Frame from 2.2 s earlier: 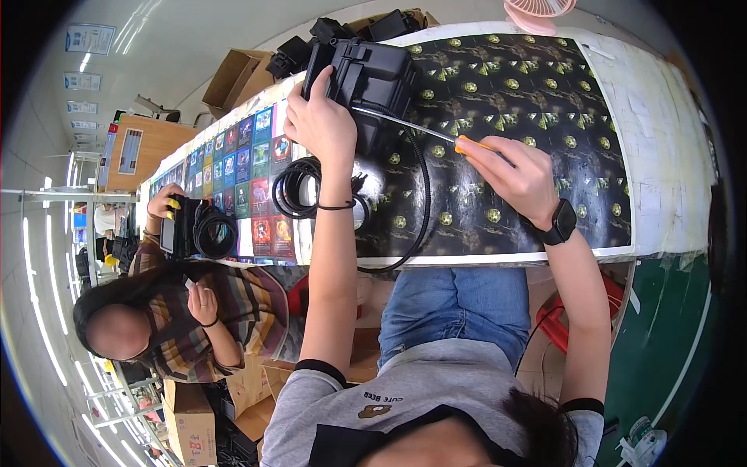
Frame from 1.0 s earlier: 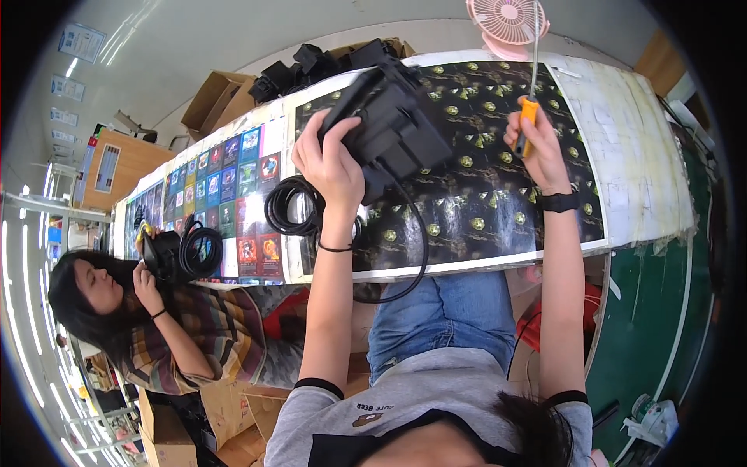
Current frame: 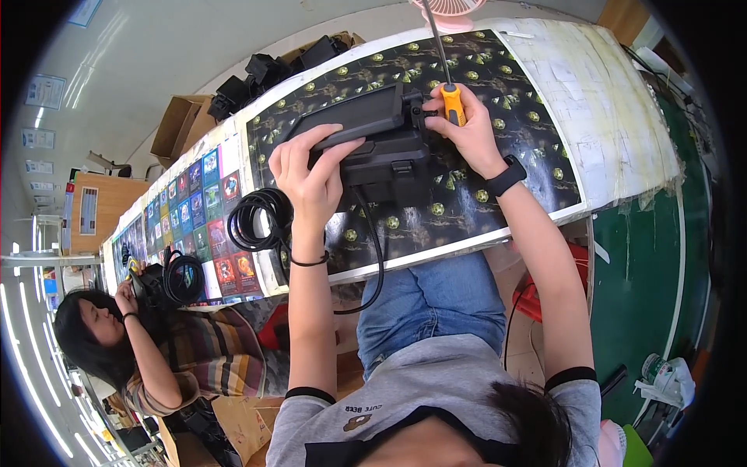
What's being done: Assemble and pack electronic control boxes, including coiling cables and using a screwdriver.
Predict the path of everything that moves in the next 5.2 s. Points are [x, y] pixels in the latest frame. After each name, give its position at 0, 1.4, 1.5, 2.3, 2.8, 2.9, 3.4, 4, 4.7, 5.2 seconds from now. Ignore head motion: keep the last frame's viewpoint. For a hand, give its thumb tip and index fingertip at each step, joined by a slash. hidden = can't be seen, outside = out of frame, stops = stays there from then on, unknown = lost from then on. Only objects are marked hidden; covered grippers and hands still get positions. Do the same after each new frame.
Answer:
yellow-handled screwdriver: [449, 88] [475, 76] [474, 76] [459, 81] [460, 78] [459, 81] [457, 82] [458, 89] [488, 79] [511, 92]
black control box with screen: [362, 140] [267, 165] [267, 165] [267, 165] [267, 165] [267, 165] [216, 184] stops
coiled black cable: [260, 219] [260, 219] [254, 226] [222, 169] [249, 152] [249, 152] [178, 187] stops
left hand: [335, 151]/[354, 141] [289, 220]/[245, 213] [292, 224]/[249, 218] [260, 195]/[226, 184] [391, 119]/[355, 93] [390, 121]/[347, 97] [265, 171]/[256, 155] [423, 131]/[424, 100] [414, 136]/[420, 113] unknown
right hand: [423, 121]/[431, 94] [465, 82]/[460, 78] [465, 83]/[460, 78] [446, 96]/[442, 90] [448, 92]/[443, 88] [448, 93]/[444, 90] [445, 97]/[440, 93] [443, 100]/[441, 98] [474, 80]/[473, 75] [494, 82]/[487, 73]

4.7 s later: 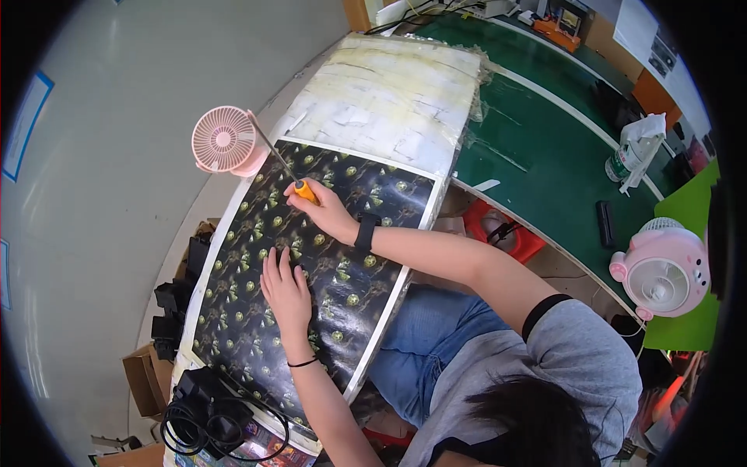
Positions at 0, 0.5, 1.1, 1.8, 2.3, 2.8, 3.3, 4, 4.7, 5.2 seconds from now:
yellow-handled screwdriver: [299, 184] [320, 174] [374, 141] [601, 104] [565, 66] [482, 34] [299, 205] [339, 384] [292, 169] [286, 222]
black control box with screen: hidden [611, 101] [611, 101] [611, 101] [602, 93] [515, 75] [436, 223] [289, 324] stops
coiled black cable: hidden hidden hidden hidden hidden hidden [429, 217] [288, 333] [297, 331] [270, 411]
right hand: [292, 196]/[289, 192] [304, 182]/[295, 180] [351, 139]/[337, 155] [584, 98]/[593, 111] [554, 66]/[560, 74] [463, 38]/[453, 38] [278, 238]/[278, 247] [341, 409]/[354, 419] [276, 180]/[270, 184] [273, 239]/[276, 236]

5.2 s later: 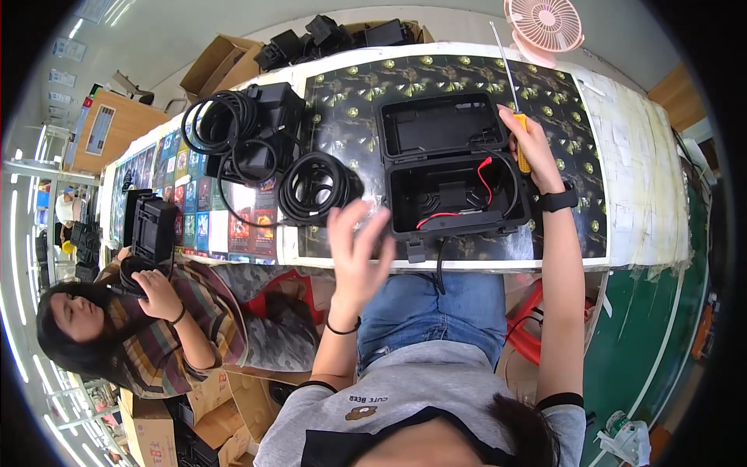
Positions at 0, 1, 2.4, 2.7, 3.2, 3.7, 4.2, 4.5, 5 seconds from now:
yellow-handled screwdriver: [519, 118] [523, 121] [550, 126] [546, 125] [541, 124] [540, 125] [545, 125] [551, 137] [545, 146]
black control box with screen: [453, 169] [456, 183] [466, 182] [462, 178] [463, 178] [460, 179] [463, 181] [460, 192] [449, 211]
left hand: [387, 237]/[385, 210] [432, 255]/[442, 249] [462, 277]/[481, 270] [489, 260]/[516, 237] [489, 252]/[513, 227] [494, 258]/[527, 237] [482, 265]/[516, 244] [377, 182]/[331, 137] [368, 188]/[350, 159]
right hand: [501, 111]/[495, 110] [509, 120]/[502, 109] [526, 152]/[522, 88] [525, 153]/[519, 88] [520, 149]/[513, 90] [520, 147]/[516, 91] [523, 153]/[516, 88] [516, 173]/[521, 90] [519, 196]/[506, 118]

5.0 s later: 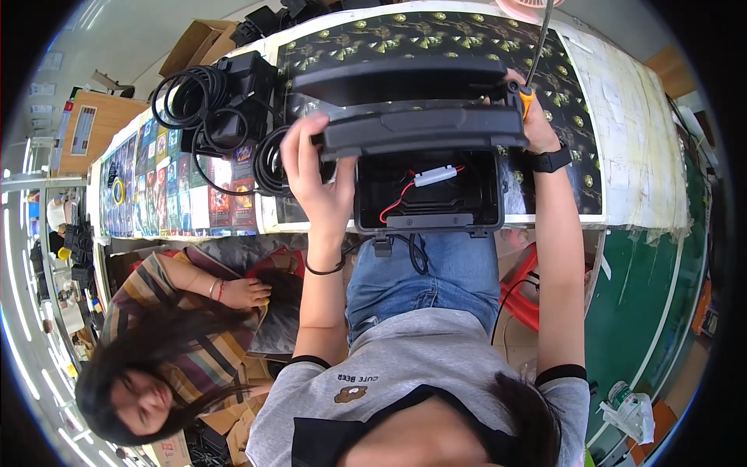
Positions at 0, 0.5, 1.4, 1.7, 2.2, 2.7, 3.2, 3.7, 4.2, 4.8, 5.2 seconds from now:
yellow-handled screwdriver: [529, 93] [523, 91] [513, 86] [501, 81] [505, 87] [520, 82] [503, 96] [507, 94] [498, 92] [499, 88] [492, 75]
black control box with screen: [423, 152] [426, 163] [422, 137] [414, 120] [415, 129] [401, 104] [404, 107] [404, 111] [403, 112] [403, 112] [403, 104]
left hand: [341, 144]/[318, 113] [388, 288]/[312, 175] [391, 196]/[293, 119] [371, 146]/[322, 102] [368, 155]/[352, 114] [370, 133]/[350, 108] [379, 145]/[354, 115] [374, 149]/[353, 119] [387, 156]/[361, 128] [391, 161]/[364, 130] [381, 147]/[353, 116]
right hand: [504, 145]/[485, 67] [487, 124]/[476, 73] [491, 93]/[480, 67] [480, 82]/[474, 63] [479, 95]/[470, 65] [490, 71]/[480, 68] [474, 99]/[460, 80] [483, 97]/[468, 82] [457, 114]/[461, 76] [467, 92]/[465, 74] [464, 86]/[461, 52]

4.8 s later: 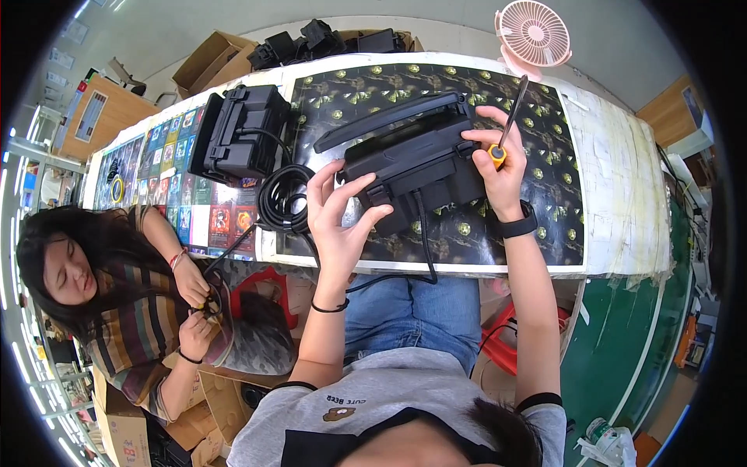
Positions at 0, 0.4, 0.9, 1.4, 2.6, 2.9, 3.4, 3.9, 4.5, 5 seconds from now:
yellow-handled screwdriver: [498, 148] [493, 135] [479, 133] [477, 135] [484, 134] [484, 132] [491, 133] [496, 135] [496, 137] [489, 133]
black control box with screen: [409, 163] [409, 155] [404, 140] [397, 142] [400, 145] [407, 142] [411, 154] [412, 177] [417, 181] [415, 152]
left hand: [391, 207]/[370, 176] [384, 193]/[362, 161] [372, 154]/[348, 127] [455, 175]/[451, 106] [450, 182]/[460, 141] [384, 174]/[366, 161] [380, 195]/[351, 165] [386, 218]/[353, 176] [406, 172]/[421, 161] [425, 138]/[429, 115]
right hand: [469, 150]/[469, 133] [466, 144]/[468, 111] [458, 141]/[458, 107] [456, 143]/[457, 109] [472, 127]/[461, 107] [469, 128]/[462, 109] [481, 119]/[473, 102] [484, 130]/[473, 106] [484, 136]/[471, 106] [475, 122]/[466, 103]

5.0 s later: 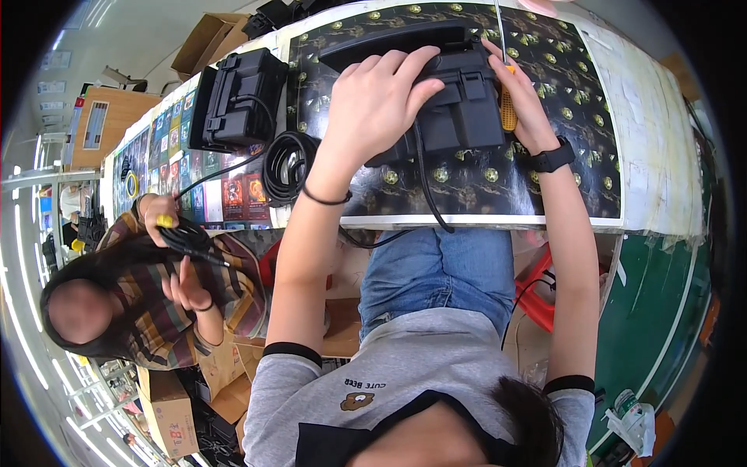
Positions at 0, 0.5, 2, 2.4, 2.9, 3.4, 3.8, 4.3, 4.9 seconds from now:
yellow-handled screwdriver: [508, 70] [520, 76] [505, 75] [506, 66] [486, 77] [454, 116] [457, 112] [457, 114] [466, 114]
black control box with screen: [426, 96] [424, 88] [424, 85] [380, 62] [353, 49] [347, 48] [349, 51] [346, 51] [337, 52]
left hand: [434, 77]/[435, 53] [536, 170]/[551, 166] [412, 92]/[424, 39] [372, 68]/[371, 18] [361, 31]/[353, 8] [323, 31]/[315, 30] [326, 40]/[316, 33] [322, 48]/[311, 37] [314, 54]/[301, 36]
right hand: [489, 58]/[478, 40] [509, 55]/[494, 44] [496, 51]/[480, 51] [493, 60]/[478, 50] [474, 76]/[468, 53] [468, 139]/[432, 95] [469, 129]/[437, 95] [459, 121]/[438, 80] [472, 112]/[440, 88]

